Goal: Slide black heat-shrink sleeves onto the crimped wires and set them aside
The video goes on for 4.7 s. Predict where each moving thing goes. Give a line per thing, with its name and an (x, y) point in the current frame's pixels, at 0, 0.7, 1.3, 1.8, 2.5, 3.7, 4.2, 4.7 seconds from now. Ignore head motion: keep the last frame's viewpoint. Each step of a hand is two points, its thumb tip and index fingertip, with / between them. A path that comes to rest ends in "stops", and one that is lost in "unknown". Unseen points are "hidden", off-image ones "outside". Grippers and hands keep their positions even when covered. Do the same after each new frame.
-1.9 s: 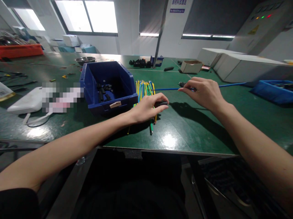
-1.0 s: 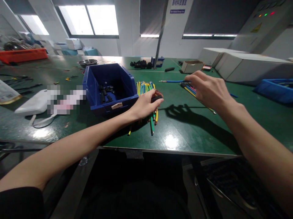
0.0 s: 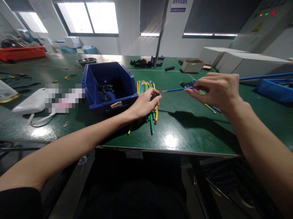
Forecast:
blue crimped wire: (220, 83) (218, 87) (205, 96) (202, 96) (202, 90) (205, 79) (209, 76) (206, 78)
black heat-shrink sleeve: (155, 96) (158, 99) (158, 100) (162, 101) (166, 94) (164, 93) stops
left hand: (161, 97)/(160, 97) (164, 102)/(164, 100) (166, 103)/(166, 103) (170, 107)/(170, 102) (165, 96)/(160, 101) (161, 96)/(160, 101) (160, 96)/(158, 100) (161, 93)/(158, 99)
right hand: (186, 91)/(196, 90) (179, 97)/(193, 97) (177, 100)/(189, 103) (175, 101)/(188, 103) (179, 94)/(188, 96) (181, 89)/(185, 89) (182, 89)/(189, 85) (183, 88)/(190, 85)

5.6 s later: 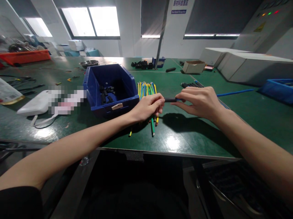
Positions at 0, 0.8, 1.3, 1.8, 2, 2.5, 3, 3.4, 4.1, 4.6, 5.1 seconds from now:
blue crimped wire: (206, 97) (200, 94) (199, 90) (197, 85) (198, 85) (208, 80) (202, 82) (200, 106) (203, 113) (206, 106) (207, 104)
black heat-shrink sleeve: (170, 100) (169, 94) (165, 91) (162, 88) (163, 90) (170, 74) (183, 68) (182, 85) (183, 88) (182, 86) (183, 86)
left hand: (166, 100)/(163, 107) (164, 93)/(159, 103) (159, 88)/(154, 98) (155, 87)/(151, 96) (157, 89)/(154, 97) (134, 70)/(128, 54) (118, 70)/(115, 74) (123, 73)/(126, 77) (122, 96)/(122, 96) unknown
right hand: (174, 103)/(177, 101) (179, 95)/(184, 99) (181, 93)/(194, 96) (190, 82)/(201, 93) (186, 85)/(196, 91) (197, 76)/(202, 84) (200, 86)/(195, 81) (189, 96)/(185, 91) (191, 99)/(186, 98) (196, 98)/(190, 94) (192, 95)/(190, 92)

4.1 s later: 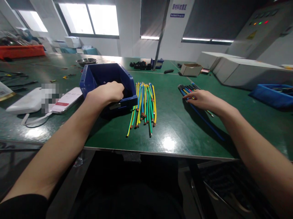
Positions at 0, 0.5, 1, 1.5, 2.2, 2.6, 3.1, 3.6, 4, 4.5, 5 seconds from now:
blue crimped wire: (200, 114) (202, 108) (203, 106) (204, 110) stops
yellow-green crimped wire: (154, 103) (154, 103) (154, 103) (154, 103) (154, 102) (161, 93) (166, 86) (164, 87) (167, 83) (165, 86) (167, 84)
right hand: (188, 100)/(183, 100) (193, 100)/(188, 95) (190, 97)/(188, 94) (159, 129)/(157, 120) (157, 123)/(156, 122) (169, 102)/(168, 101) (181, 88)/(179, 89) (178, 95)/(177, 96) (182, 89)/(181, 88) (180, 91)/(177, 90) (186, 87)/(185, 85)

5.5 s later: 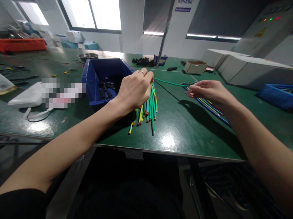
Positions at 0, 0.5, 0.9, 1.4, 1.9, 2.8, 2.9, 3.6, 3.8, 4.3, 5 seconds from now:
yellow-green crimped wire: (171, 83) (170, 89) (171, 88) (206, 66) (240, 53) (196, 84) (195, 82) (197, 93) (197, 92) (203, 94) (206, 97)
left hand: (148, 83)/(151, 81) (149, 84)/(151, 84) (149, 85)/(151, 85) (151, 88)/(152, 88) (152, 96)/(155, 96) (160, 102)/(160, 96) (160, 100)/(160, 95) (158, 97)/(159, 91) (158, 96)/(159, 91) (159, 99)/(159, 95) (159, 95)/(161, 91)
right hand: (189, 88)/(190, 89) (181, 95)/(185, 98) (183, 95)/(181, 93) (182, 95)/(186, 89) (197, 79)/(203, 71) (187, 85)/(189, 88) (189, 85)/(185, 81) (187, 94)/(185, 92) (189, 93)/(180, 87) (190, 93)/(181, 89) (182, 98)/(191, 101)

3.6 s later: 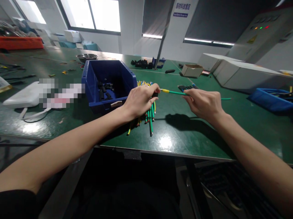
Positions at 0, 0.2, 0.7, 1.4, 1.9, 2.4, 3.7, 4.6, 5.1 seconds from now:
yellow-green crimped wire: (193, 96) (194, 95) (199, 96) (202, 100) (204, 98) (200, 97) stops
black heat-shrink sleeve: (155, 94) (155, 94) (156, 97) (157, 95) (155, 93) (156, 95) (157, 97) (160, 100) (163, 101)
left hand: (156, 99)/(158, 94) (157, 98)/(157, 93) (157, 101)/(157, 97) (158, 97)/(159, 94) (156, 96)/(157, 91) (157, 98)/(157, 94) (156, 100)/(157, 97) (162, 104)/(163, 98) (166, 107)/(167, 97)
right hand: (184, 96)/(182, 94) (186, 95)/(178, 90) (187, 96)/(178, 92) (179, 100)/(187, 104) (184, 96)/(192, 101) (184, 97)/(190, 103) (179, 100)/(187, 104) (178, 102)/(186, 104) (177, 102)/(186, 105)

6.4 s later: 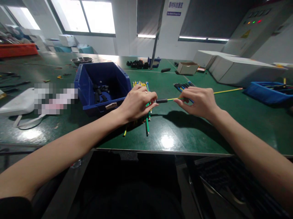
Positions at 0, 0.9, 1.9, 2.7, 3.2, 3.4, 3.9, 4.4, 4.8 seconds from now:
yellow-green crimped wire: (197, 96) (199, 95) (195, 96) (196, 99) (189, 97) (186, 100) (186, 92) (194, 91) (196, 93)
black heat-shrink sleeve: (162, 101) (163, 102) (162, 100) (160, 103) (161, 99) (160, 100) (160, 96) (162, 93) (162, 97)
left hand: (158, 104)/(154, 103) (159, 108)/(154, 104) (158, 105)/(154, 100) (154, 105)/(150, 103) (155, 98)/(150, 98) (155, 99)/(150, 99) (159, 101)/(151, 98) (157, 93)/(151, 97) (157, 97)/(150, 102)
right hand: (174, 101)/(184, 103) (170, 103)/(185, 103) (173, 100)/(178, 99) (172, 105)/(178, 105) (172, 101)/(186, 104) (170, 102)/(184, 107) (173, 95)/(186, 98) (179, 93)/(191, 97) (176, 95)/(190, 99)

